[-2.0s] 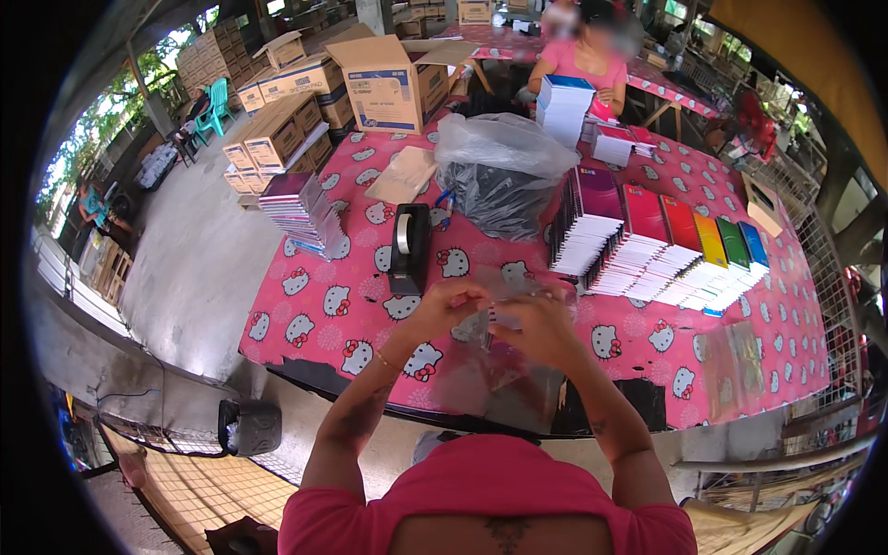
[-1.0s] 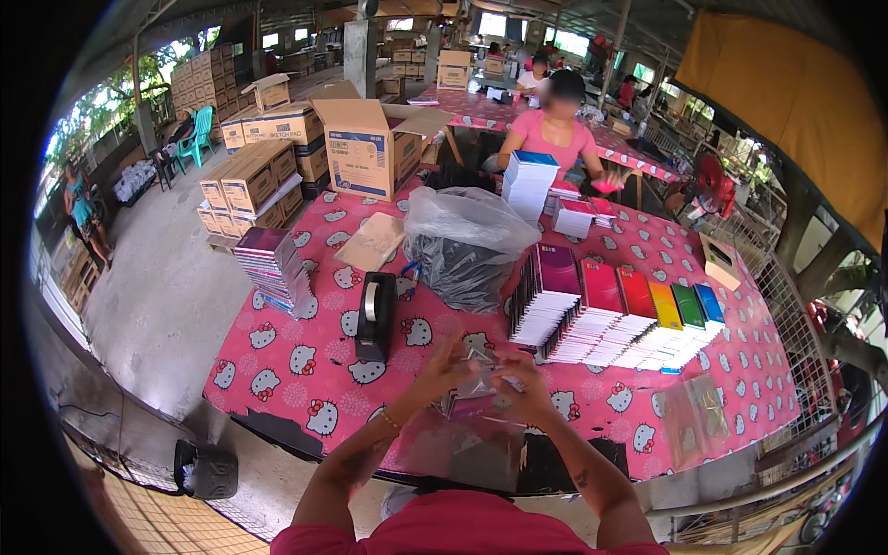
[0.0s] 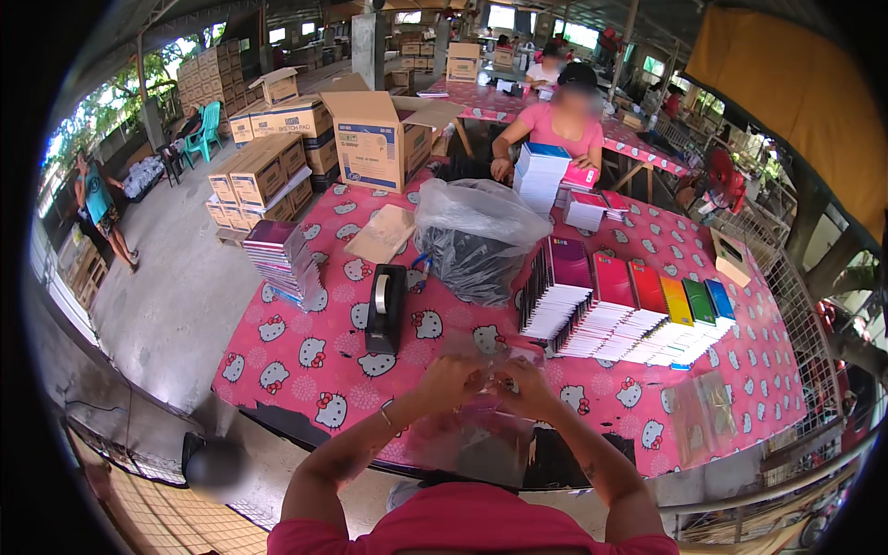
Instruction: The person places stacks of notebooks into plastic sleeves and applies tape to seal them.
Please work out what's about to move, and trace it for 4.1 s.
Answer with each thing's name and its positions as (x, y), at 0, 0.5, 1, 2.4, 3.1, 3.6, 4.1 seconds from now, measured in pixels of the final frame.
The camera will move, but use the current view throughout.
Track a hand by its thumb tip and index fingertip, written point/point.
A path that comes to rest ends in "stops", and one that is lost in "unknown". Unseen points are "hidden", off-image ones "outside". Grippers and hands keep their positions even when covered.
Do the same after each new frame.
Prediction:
plastic-wrapped purple notebook stack: (488, 388) (485, 386) (488, 389) (507, 379) (497, 396) (493, 401) (505, 388)
left hand: (481, 386)/(486, 372) (466, 361)/(454, 339) (379, 342)/(380, 343) (495, 393)/(477, 360) (372, 324)/(370, 325) (400, 345)/(404, 340) (478, 371)/(485, 364)
right hand: (498, 389)/(494, 373) (495, 378)/(502, 356) (498, 379)/(504, 359) (491, 410)/(480, 400) (480, 401)/(485, 369) (475, 395)/(483, 371) (518, 408)/(536, 372)

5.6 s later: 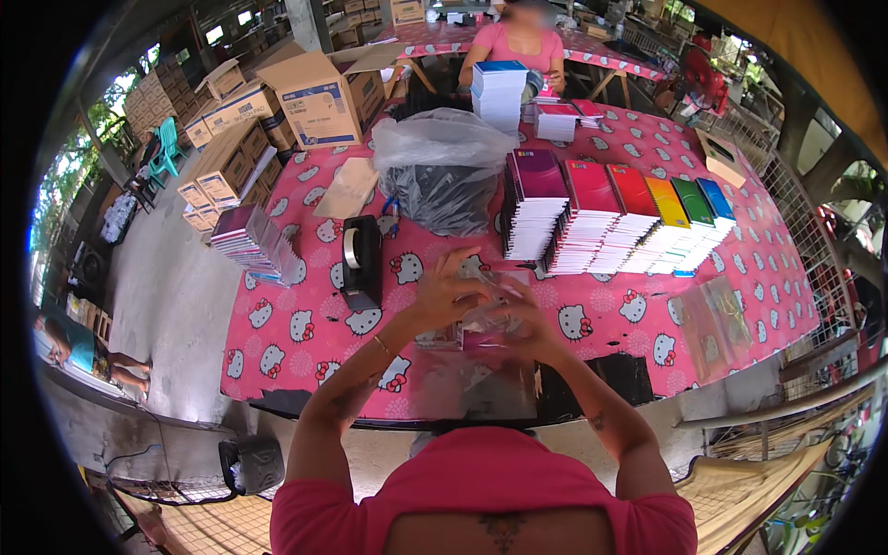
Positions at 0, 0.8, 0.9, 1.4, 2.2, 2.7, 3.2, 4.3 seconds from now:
left hand: (481, 302)/(487, 295) (464, 311)/(470, 289) (472, 309)/(475, 293) (470, 336)/(476, 313) (416, 274)/(403, 262) (348, 313)/(350, 308) (339, 316)/(335, 316) (476, 347)/(450, 307)
right hand: (494, 339)/(492, 310) (480, 303)/(476, 278) (479, 301)/(474, 270) (487, 336)/(482, 295) (493, 309)/(494, 290) (488, 310)/(482, 300) (486, 307)/(489, 285) (489, 335)/(495, 301)

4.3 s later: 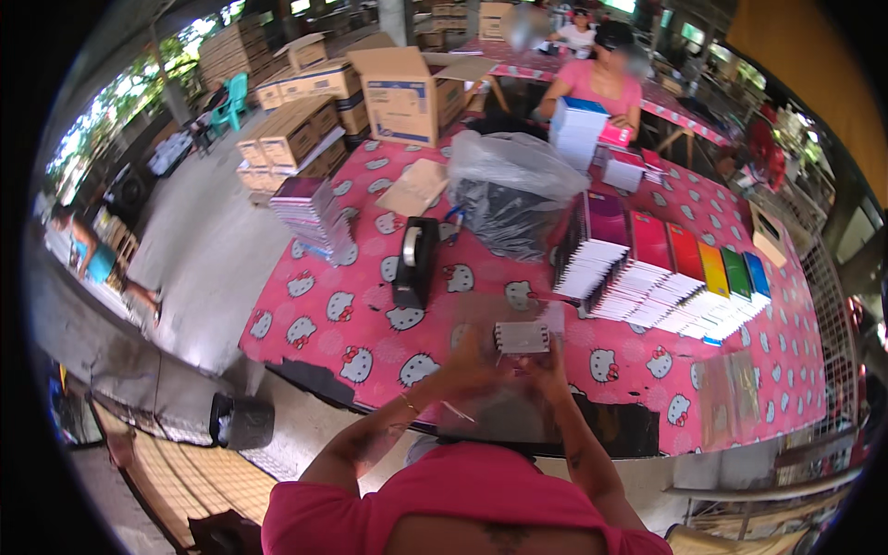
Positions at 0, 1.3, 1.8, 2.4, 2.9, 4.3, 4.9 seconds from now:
plastic-wrapped purple notebook stack: (522, 345) (380, 240) (281, 166) (301, 181) stops
clear plastic sleeve: (493, 388) (515, 331) (502, 354) (494, 351) (521, 344) (594, 365) (594, 365)
red spiral notebook: (687, 254) (687, 254) (687, 254) (687, 254) (687, 254) (683, 297) (690, 381)
pink spiral notebook: (651, 240) (651, 240) (651, 240) (651, 240) (651, 240) (688, 257) (672, 402)
yellow spiral notebook: (713, 269) (713, 269) (713, 269) (713, 269) (713, 269) (713, 269) (739, 281)
left hand: (511, 367)/(496, 324) (361, 260)/(371, 253) (272, 166)/(278, 179) (382, 245)/(387, 247) (580, 333)/(582, 292) (646, 276)/(664, 250) (697, 317)/(696, 292)
right hand: (524, 358)/(537, 328) (557, 361)/(561, 316) (553, 371)/(563, 324) (535, 360)/(551, 325) (684, 334)/(703, 309) (672, 341)/(669, 319) (705, 309)/(713, 290)

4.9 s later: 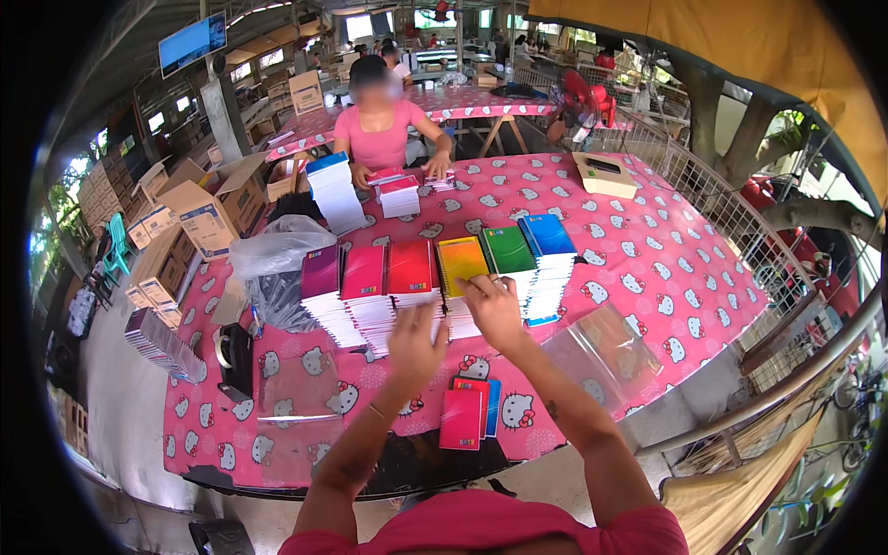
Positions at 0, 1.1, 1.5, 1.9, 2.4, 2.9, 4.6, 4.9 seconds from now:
blue spiral notebook: (493, 407) hidden hidden hidden hidden hidden (305, 448) (303, 451)
yellow spiral notebook: (463, 265) (482, 425) (482, 425) (482, 425) (482, 425) (482, 425) hidden hidden
blue spiral notebook: (547, 234) (503, 326) (481, 402) (481, 402) (481, 402) (481, 402) hidden hidden
purple spiral notebook: (320, 272) (308, 285) (446, 432) (462, 423) (462, 423) hidden hidden hidden
pink spiral notebook: (364, 272) (364, 272) (364, 272) (364, 272) (507, 143) (488, 413) hidden hidden
purple spiral notebook: hidden hidden (308, 280) (308, 280) (321, 211) (462, 415) hidden hidden
left hand: (448, 322)/(434, 299) (308, 312)/(305, 289) (471, 385)/(452, 385) (311, 296)/(300, 269) (292, 227)/(292, 226) (466, 444)/(464, 423) (309, 455)/(288, 416) (310, 455)/(279, 408)
right hand: (469, 306)/(464, 283) (510, 360)/(510, 357) (497, 386)/(498, 371) (381, 314)/(369, 286) (516, 165)/(523, 157) (516, 379)/(518, 365) (304, 457)/(315, 410) (307, 460)/(315, 416)

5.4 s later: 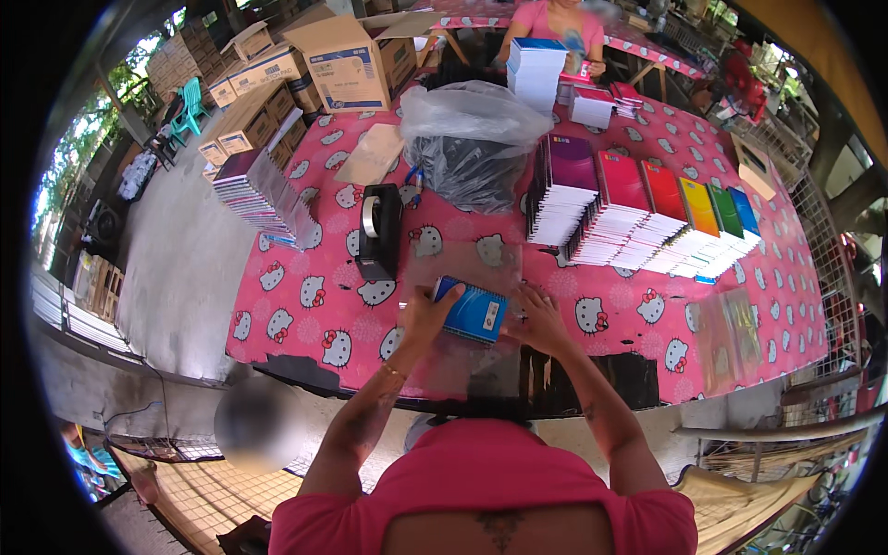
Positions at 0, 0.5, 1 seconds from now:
left hand: (463, 288)/(438, 295) (447, 274)/(435, 303) (429, 348)/(425, 341)
right hand: (507, 337)/(518, 289) (510, 307)/(506, 300) (502, 366)/(501, 353)

